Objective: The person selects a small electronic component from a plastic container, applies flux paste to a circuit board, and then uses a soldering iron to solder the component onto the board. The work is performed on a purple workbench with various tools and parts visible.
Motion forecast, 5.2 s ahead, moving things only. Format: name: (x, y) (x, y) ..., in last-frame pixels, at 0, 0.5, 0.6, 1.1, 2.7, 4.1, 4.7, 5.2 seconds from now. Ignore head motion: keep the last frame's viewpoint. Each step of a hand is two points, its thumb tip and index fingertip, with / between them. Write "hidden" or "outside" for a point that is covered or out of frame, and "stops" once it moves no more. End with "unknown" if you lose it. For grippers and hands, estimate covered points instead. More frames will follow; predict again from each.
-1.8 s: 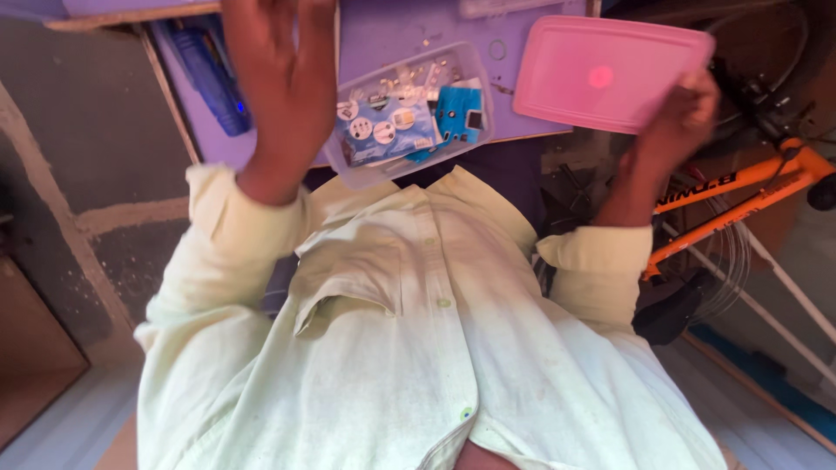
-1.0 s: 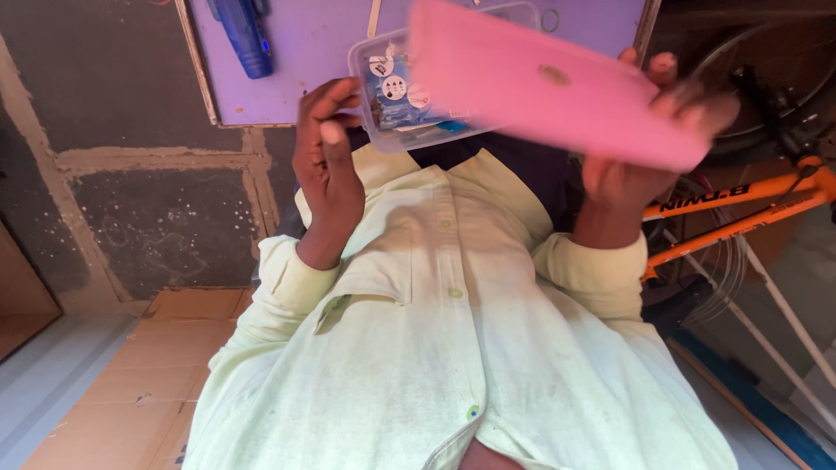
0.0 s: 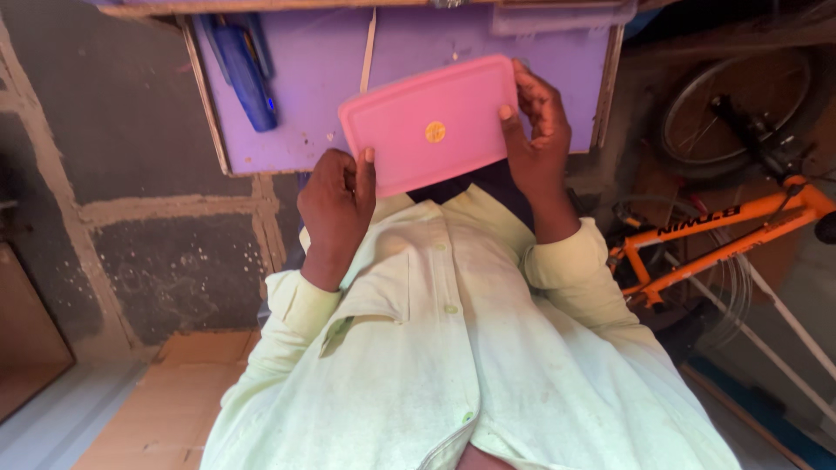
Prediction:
left hand: (369, 153)/(352, 177) (369, 162)/(360, 159) (365, 160)/(358, 162) (359, 166)/(349, 170) (352, 218)/(329, 171) (423, 167)/(420, 162) (424, 189)/(421, 182) (429, 196)/(425, 189)
right hand: (503, 109)/(519, 73) (508, 100)/(511, 77) (509, 104)/(512, 83) (519, 114)/(522, 120) outside (536, 78)/(543, 71) (534, 93)/(541, 85) (514, 107)/(518, 97)

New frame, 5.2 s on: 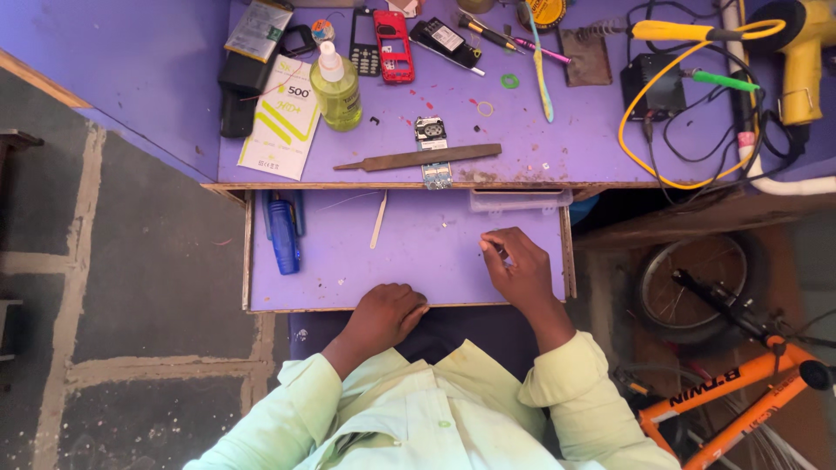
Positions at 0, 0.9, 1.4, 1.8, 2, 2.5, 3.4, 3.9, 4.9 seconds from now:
left hand: (425, 312)/(421, 306) (426, 316)/(424, 306) (427, 315)/(425, 307) (425, 311)/(422, 305) (424, 309)/(422, 305) (424, 310)/(421, 304) (393, 278)/(392, 269) (384, 263)/(380, 252) (383, 238)/(370, 240)
right hand: (483, 242)/(485, 236) (476, 247)/(479, 240) (473, 251)/(476, 245) (471, 251)/(473, 246) (470, 253)/(473, 248) (473, 250)/(473, 244) (478, 244)/(477, 236) (472, 246)/(472, 237) (463, 250)/(462, 241)

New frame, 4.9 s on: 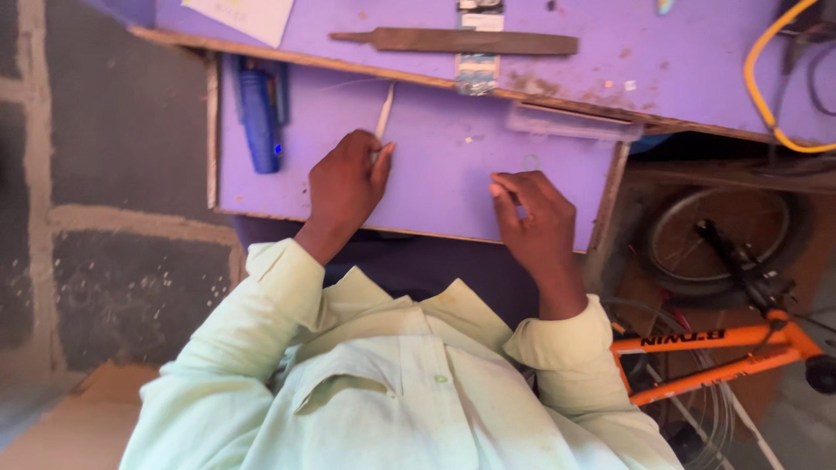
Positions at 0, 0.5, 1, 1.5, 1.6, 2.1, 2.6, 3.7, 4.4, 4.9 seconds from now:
small white and orange paste jar: hidden hidden hidden hidden outside (420, 181) (427, 186) (427, 191) (427, 195) (431, 197)
small jar cap with blue and orange label: hidden hidden hidden hidden outside (430, 176) (434, 180) hidden hidden hidden
left hand: (391, 146)/(375, 148) (396, 149)/(383, 153) outside outside outside (435, 203)/(418, 157) (428, 206)/(423, 174) (427, 208)/(424, 172) (436, 211)/(425, 169) (437, 213)/(430, 172)
right hand: (495, 185)/(497, 174) (492, 187)/(496, 173) (488, 185)/(490, 171) (487, 183)/(489, 171) (487, 181)/(489, 169) (434, 180)/(444, 150) (422, 202)/(437, 167) (425, 203)/(417, 194) (444, 207)/(451, 180) (441, 208)/(449, 196)

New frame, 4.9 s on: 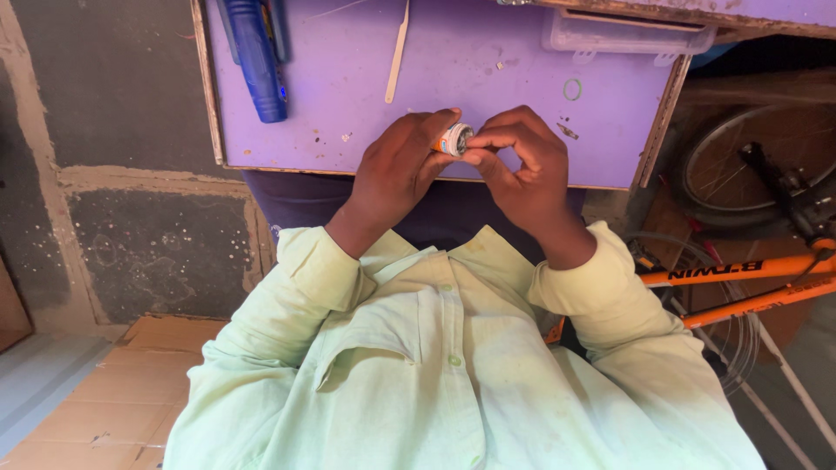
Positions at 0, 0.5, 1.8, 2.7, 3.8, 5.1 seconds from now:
small white and orange paste jar: (452, 140) (448, 135) (446, 130) (456, 103) (492, 59) (492, 59)
small metal blade: hidden (488, 125) (486, 126) (527, 52) (522, 14) (529, 15)
left hand: (460, 159)/(451, 111) (464, 161)/(446, 110) (462, 155)/(442, 104) (466, 133)/(455, 76) (502, 83)/(498, 21) (500, 80)/(496, 20)
right hand: (465, 153)/(474, 139) (515, 121)/(512, 122) (510, 119)/(503, 129) (528, 73)/(542, 65) (528, 41)/(535, 21) (541, 40)/(547, 20)

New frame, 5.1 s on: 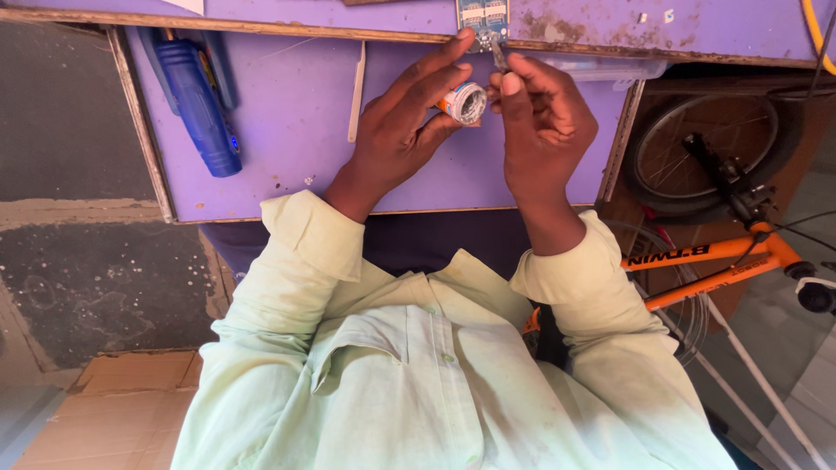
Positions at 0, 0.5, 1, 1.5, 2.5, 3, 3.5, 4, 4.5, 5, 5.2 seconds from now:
small white and orange paste jar: (464, 103) (464, 106) (465, 105) (466, 107) (465, 109) (465, 109) (466, 111) (462, 126) (480, 152) (485, 157) (483, 162)
small metal blade: (498, 56) (492, 60) (495, 59) (493, 62) (493, 64) (497, 64) (500, 66) (474, 130) (492, 149) (499, 161) (497, 161)
left hand: (472, 121)/(467, 67) (472, 123)/(469, 70) (471, 124)/(469, 71) (472, 124)/(469, 71) (472, 124)/(470, 72) (472, 126)/(471, 73) (471, 125)/(471, 74) (474, 141)/(464, 90) (490, 169)/(487, 121) (496, 178)/(495, 128) (492, 180)/(496, 134)
right hand: (511, 82)/(516, 61) (509, 81)/(511, 62) (513, 75)/(513, 59) (512, 78)/(512, 65) (514, 80)/(513, 67) (515, 82)/(514, 69) (518, 82)/(517, 71) (491, 135)/(497, 120) (512, 146)/(477, 133) (498, 159)/(477, 129) (507, 166)/(480, 140)

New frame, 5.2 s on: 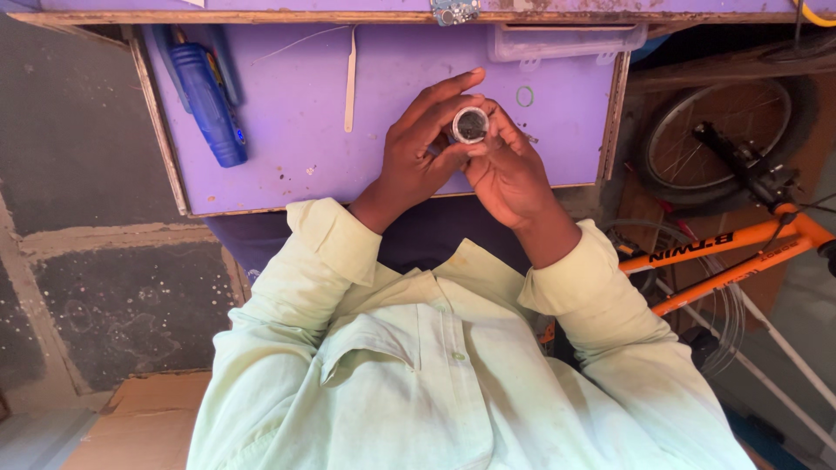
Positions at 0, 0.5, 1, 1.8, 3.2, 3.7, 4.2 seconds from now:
small white and orange paste jar: (469, 125) (465, 126) (467, 118) (467, 118) (470, 118) (457, 131) (270, 14)
small jar cap with blue and orange label: hidden (486, 118) (513, 100) hidden (487, 114) (463, 127) (283, 5)
left hand: (481, 144)/(477, 95) (479, 140)/(471, 93) (483, 138)/(471, 89) (478, 135)/(472, 91) (480, 144)/(474, 94) (480, 138)/(475, 93) (306, 26)/outside
right hand: (493, 128)/(467, 110) (498, 124)/(490, 99) (498, 124)/(515, 81) (485, 124)/(476, 113) (483, 135)/(486, 121) (474, 146)/(467, 140) (477, 140)/(490, 127)

